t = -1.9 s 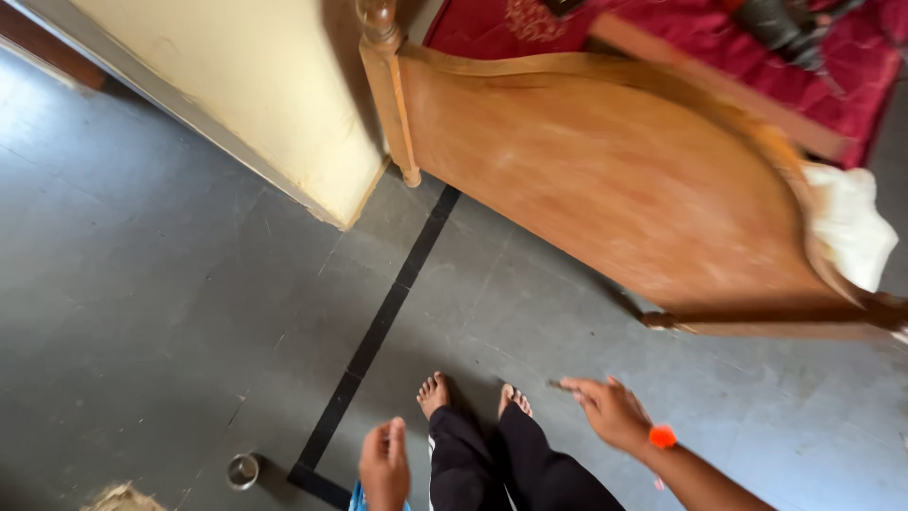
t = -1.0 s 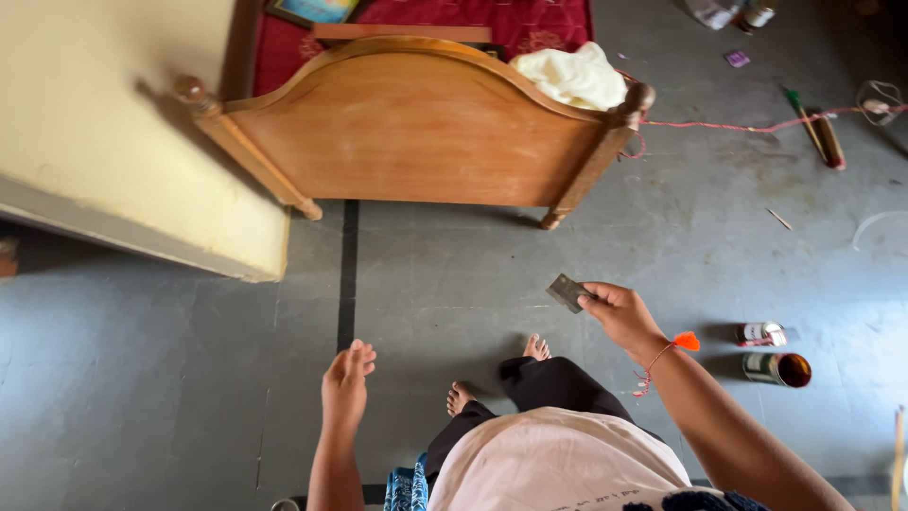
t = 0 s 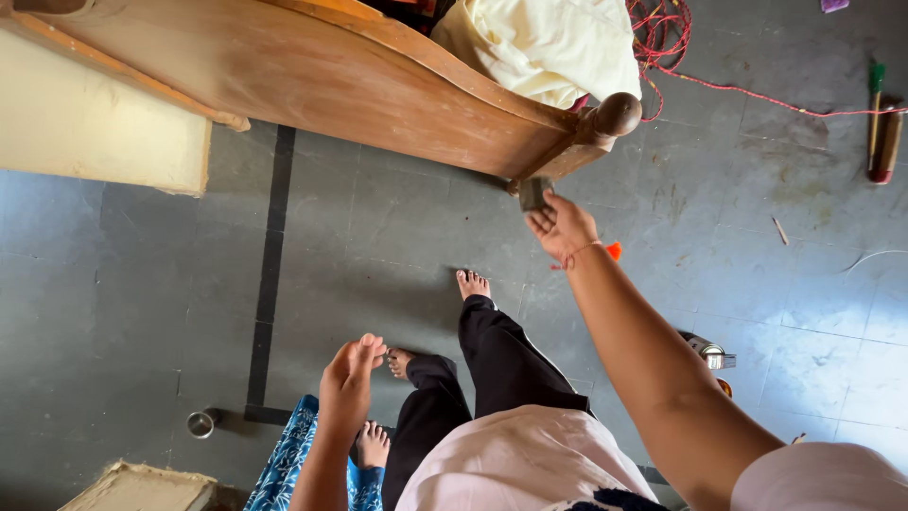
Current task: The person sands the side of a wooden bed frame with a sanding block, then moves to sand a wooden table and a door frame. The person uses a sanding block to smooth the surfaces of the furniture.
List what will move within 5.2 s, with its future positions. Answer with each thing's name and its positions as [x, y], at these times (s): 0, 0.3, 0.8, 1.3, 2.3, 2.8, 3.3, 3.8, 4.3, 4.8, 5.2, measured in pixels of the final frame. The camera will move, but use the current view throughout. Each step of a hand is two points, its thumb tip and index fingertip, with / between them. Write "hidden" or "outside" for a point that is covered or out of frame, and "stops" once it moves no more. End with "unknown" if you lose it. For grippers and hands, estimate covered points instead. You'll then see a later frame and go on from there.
flat dark gray sanding block: [535, 194] [569, 116] [402, 89] [260, 227] [471, 252] [477, 251] [525, 300] [579, 408] outside outside [894, 484]
left hand: [369, 338]/[377, 342] [372, 336]/[376, 343] [381, 327]/[383, 333] [377, 332]/[378, 332] [352, 334]/[352, 332] [384, 309]/[387, 299] [403, 338]/[410, 319] [451, 428]/[453, 397] outside/[478, 473] [562, 484]/[550, 455] [714, 472]/[687, 442]
right hand: [548, 192]/[542, 193] [567, 129]/[570, 126] [451, 111]/[447, 96] [316, 230]/[289, 218] [489, 251]/[482, 249] [512, 254]/[496, 243] [578, 303]/[550, 285] [629, 421]/[610, 403] outside outside outside

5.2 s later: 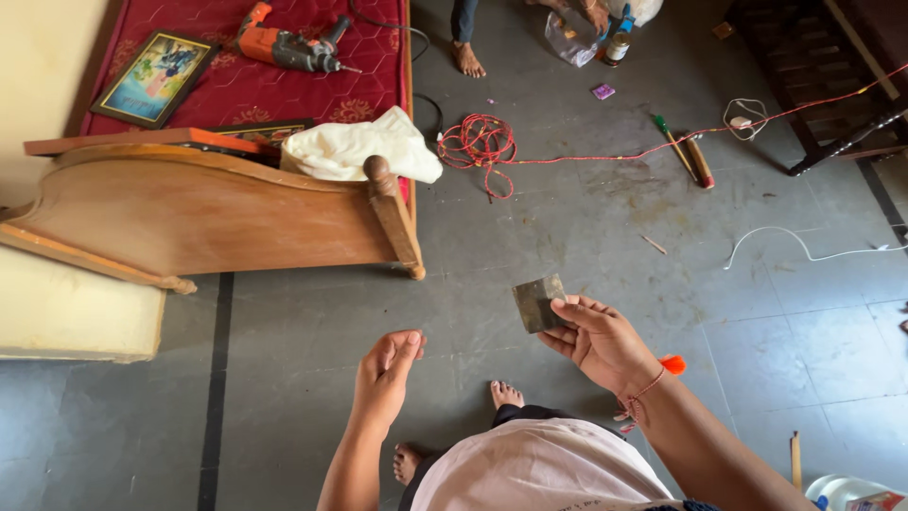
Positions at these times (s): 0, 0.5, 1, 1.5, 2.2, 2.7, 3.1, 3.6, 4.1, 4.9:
flat dark gray sanding block: [541, 304] [583, 285] [551, 316] [551, 312] [553, 313] [570, 299] [565, 293] [556, 308] [560, 307] [557, 319]
left hand: [413, 336]/[420, 338] [461, 320]/[461, 322] [569, 354]/[533, 283] [555, 342]/[540, 290] [553, 340]/[542, 288] [577, 332]/[553, 276] [582, 326]/[555, 262] [571, 336]/[558, 276] [570, 335]/[559, 268] [560, 343]/[553, 297]
right hand: [562, 303]/[556, 302] [607, 284]/[595, 285] [572, 312]/[567, 315] [567, 312]/[562, 313] [567, 311]/[564, 313] [598, 290]/[544, 297] [585, 288]/[544, 292] [563, 307]/[545, 297] [568, 308]/[554, 295] [566, 328]/[552, 306]

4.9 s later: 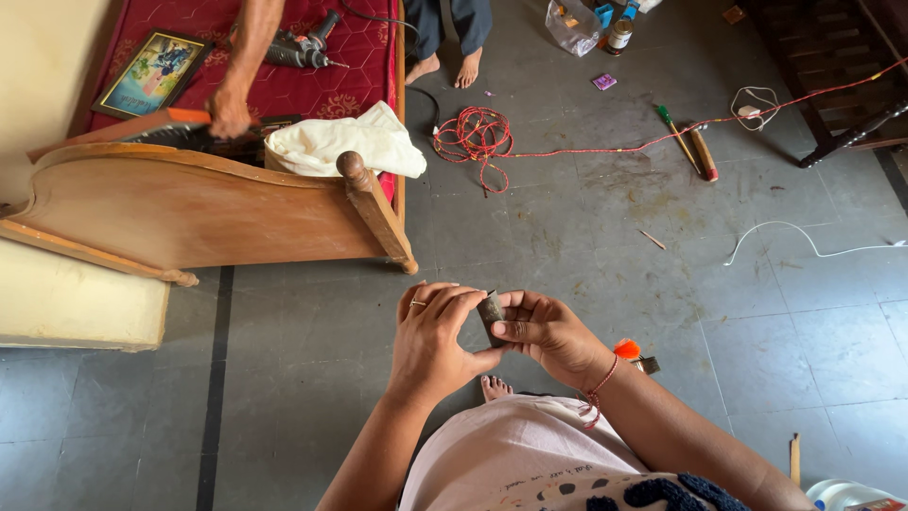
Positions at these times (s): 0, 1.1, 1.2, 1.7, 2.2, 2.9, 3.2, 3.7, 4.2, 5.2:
left hand: [495, 342]/[483, 296] [496, 343]/[475, 296] [498, 345]/[476, 295] [501, 348]/[476, 290] [499, 355]/[474, 286] [492, 350]/[473, 292] [495, 350]/[491, 303] [489, 346]/[482, 303] [479, 345]/[457, 292] [501, 355]/[473, 297]
right hand: [501, 327]/[492, 304] [499, 325]/[492, 300] [501, 323]/[492, 306] [513, 310]/[503, 312] [506, 324]/[502, 307] [505, 318]/[500, 306] [504, 318]/[509, 308] [500, 318]/[506, 307] [496, 326]/[499, 306] [502, 318]/[496, 313]

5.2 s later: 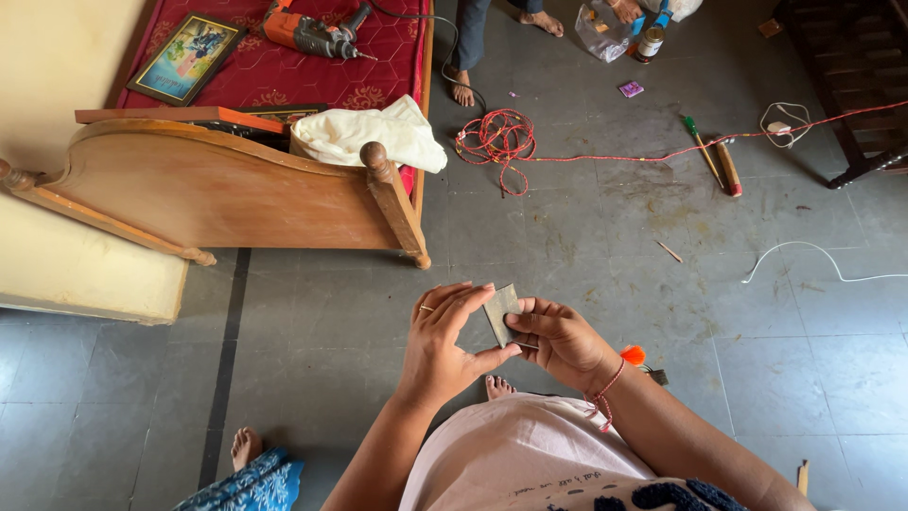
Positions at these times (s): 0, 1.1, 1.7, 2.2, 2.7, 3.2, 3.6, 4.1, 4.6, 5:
flat dark gray sanding block: [502, 315] [493, 316] [499, 313] [519, 310] [532, 306] [538, 311] [536, 316] [537, 319] [486, 327] [448, 407]
left hand: [513, 350]/[490, 290] [493, 335]/[493, 278] [509, 344]/[494, 279] [526, 341]/[518, 277] [539, 329]/[529, 278] [545, 335]/[538, 282] [542, 344]/[537, 285] [543, 342]/[534, 291] [496, 355]/[478, 299] [444, 411]/[451, 381]
right hand: [516, 314]/[511, 309] [496, 331]/[493, 306] [509, 321]/[508, 308] [527, 316]/[527, 305] [538, 315]/[537, 300] [541, 318]/[544, 305] [539, 319]/[540, 309] [539, 323]/[541, 311] [558, 337]/[543, 329] [443, 438]/[459, 404]

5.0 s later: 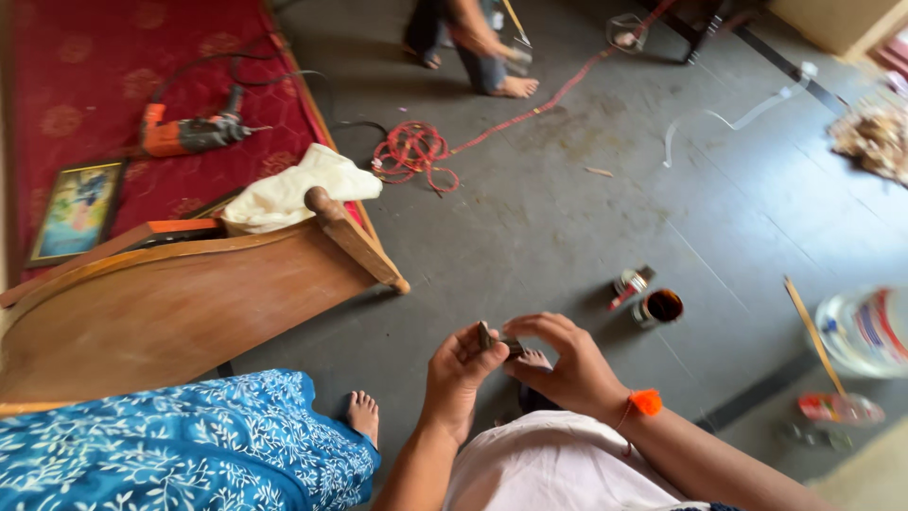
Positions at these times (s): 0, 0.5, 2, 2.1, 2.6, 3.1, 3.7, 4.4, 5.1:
flat dark gray sanding block: [499, 342] [568, 428] outside outside outside outside outside [786, 71] outside
white charger with cable: [731, 125] [731, 125] [731, 125] [731, 125] [731, 125] [731, 125] [731, 125] [736, 139] [902, 16]
left hand: [499, 346]/[488, 327] [551, 417]/[563, 412] outside outside outside outside outside [786, 67]/[781, 73] outside
right hand: [510, 366]/[508, 329] [562, 445]/[562, 418] outside outside outside outside outside [798, 93]/[804, 101] outside

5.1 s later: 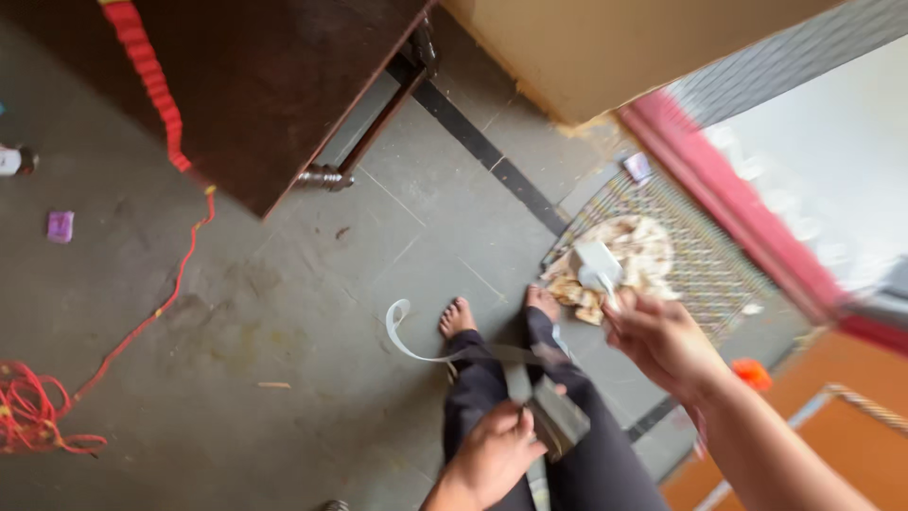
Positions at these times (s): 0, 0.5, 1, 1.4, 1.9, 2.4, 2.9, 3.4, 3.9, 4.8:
flat dark gray sanding block: [558, 417] [480, 404] outside outside outside outside outside outside outside outside
white charger with cable: [490, 352] [653, 491] outside outside outside outside outside outside outside outside
left hand: [527, 419]/[544, 408] [460, 426]/[480, 415] outside outside outside outside outside outside outside outside
right hand: [613, 304]/[613, 311] outside [757, 455]/[737, 428] outside outside outside outside outside outside outside

